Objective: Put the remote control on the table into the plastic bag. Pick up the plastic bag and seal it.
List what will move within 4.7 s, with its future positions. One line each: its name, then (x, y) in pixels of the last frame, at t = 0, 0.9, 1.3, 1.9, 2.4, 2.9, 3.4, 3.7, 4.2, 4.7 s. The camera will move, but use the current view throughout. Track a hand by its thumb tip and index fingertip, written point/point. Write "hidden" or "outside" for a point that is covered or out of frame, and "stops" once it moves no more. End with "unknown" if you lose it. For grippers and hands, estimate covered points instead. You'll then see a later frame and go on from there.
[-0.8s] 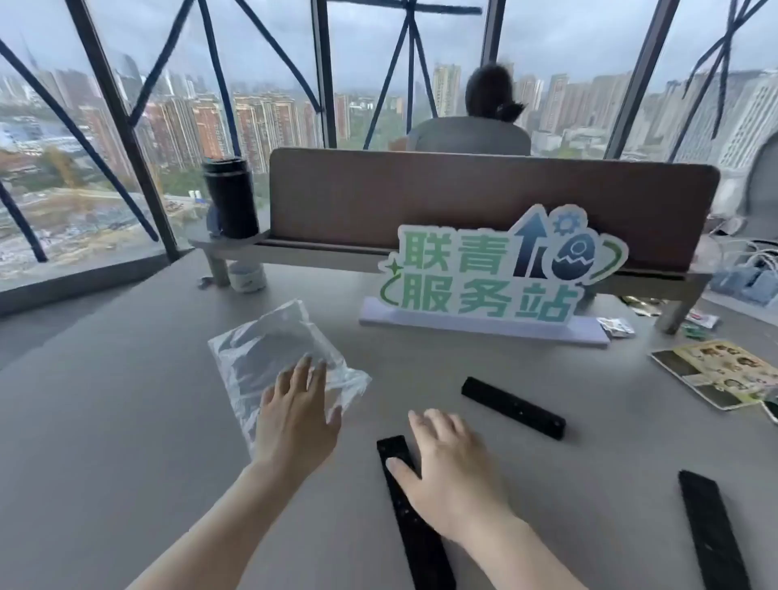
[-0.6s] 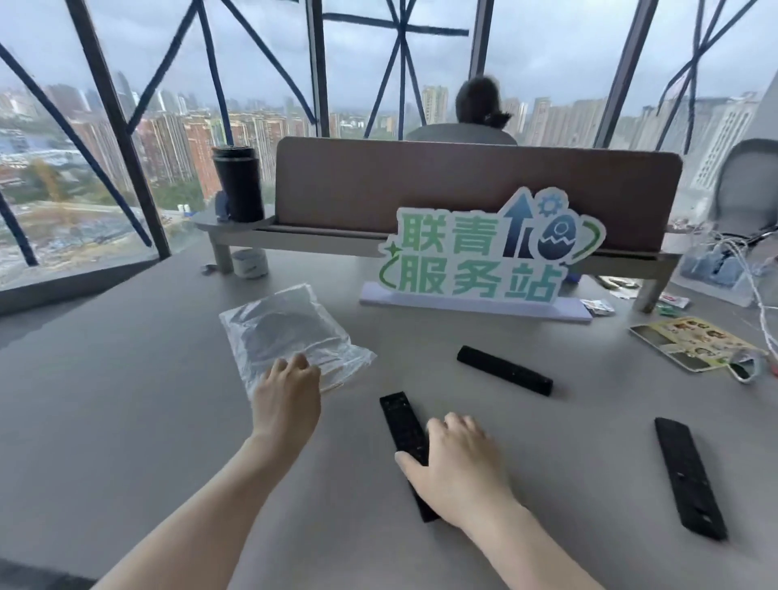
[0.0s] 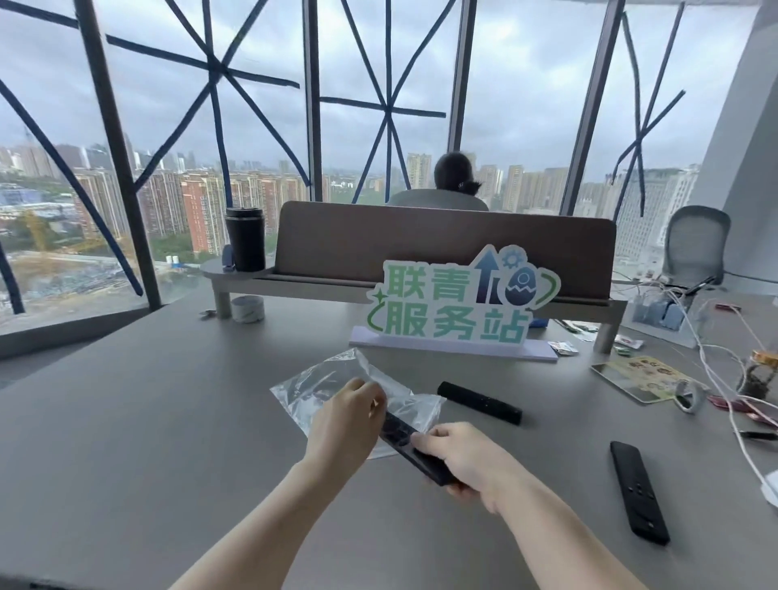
clear plastic zip bag: (346, 399) (367, 403) (397, 394) (399, 411) (399, 415) (389, 413) (408, 391) (429, 372) (466, 414) (489, 406)
black remote control: (411, 446) (386, 401) (386, 401) (386, 401) (386, 401) (376, 401) (401, 418) (411, 391) (448, 420) (466, 430)
black remote control: (480, 403) (494, 400) (496, 439) (444, 431) (438, 427) (431, 423) (423, 418) (438, 415) (485, 464) (508, 458)
black remote control with rounded ends: (638, 490) (638, 490) (638, 490) (637, 487) (472, 452) (419, 459) (402, 401) (393, 424) (424, 470) (439, 469)
left hand: (378, 399)/(379, 408) (394, 403)/(396, 415) (462, 385)/(466, 389) (449, 417)/(450, 426) (441, 414)/(444, 420) (420, 442)/(418, 423) (351, 365)/(360, 356) (372, 269)/(376, 264) (384, 312)/(387, 310) (467, 297)/(470, 296)
right hand: (411, 439)/(420, 455) (493, 414)/(503, 424) (519, 446)/(525, 461) (636, 480)/(668, 502) (490, 448)/(492, 465) (463, 436)/(456, 423) (480, 378)/(458, 369) (508, 280)/(489, 272) (534, 303)/(545, 332) (477, 290)/(483, 289)

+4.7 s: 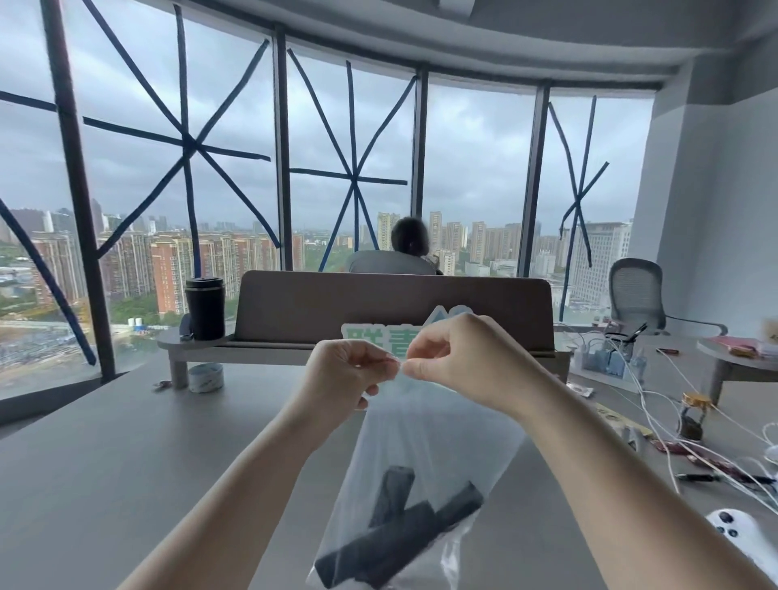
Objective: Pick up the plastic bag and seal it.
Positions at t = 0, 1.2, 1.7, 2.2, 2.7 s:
clear plastic zip bag: (413, 474) (383, 450) (369, 444) (334, 453) (245, 368)
black remote control: (390, 501) (358, 474) (341, 463) (311, 468) hidden
black remote control: (432, 527) (403, 504) (383, 496) (352, 497) hidden
black remote control with rounded ends: (374, 545) (343, 511) (329, 500) (299, 510) hidden
left hand: (394, 368)/(396, 368) (351, 339)/(353, 345) (315, 335)/(316, 341) (274, 344)/(275, 343) (180, 345)/(185, 347)
right hand: (397, 363)/(406, 361) (437, 369)/(439, 378) (461, 373)/(460, 383) (410, 343)/(412, 357) (290, 354)/(290, 362)

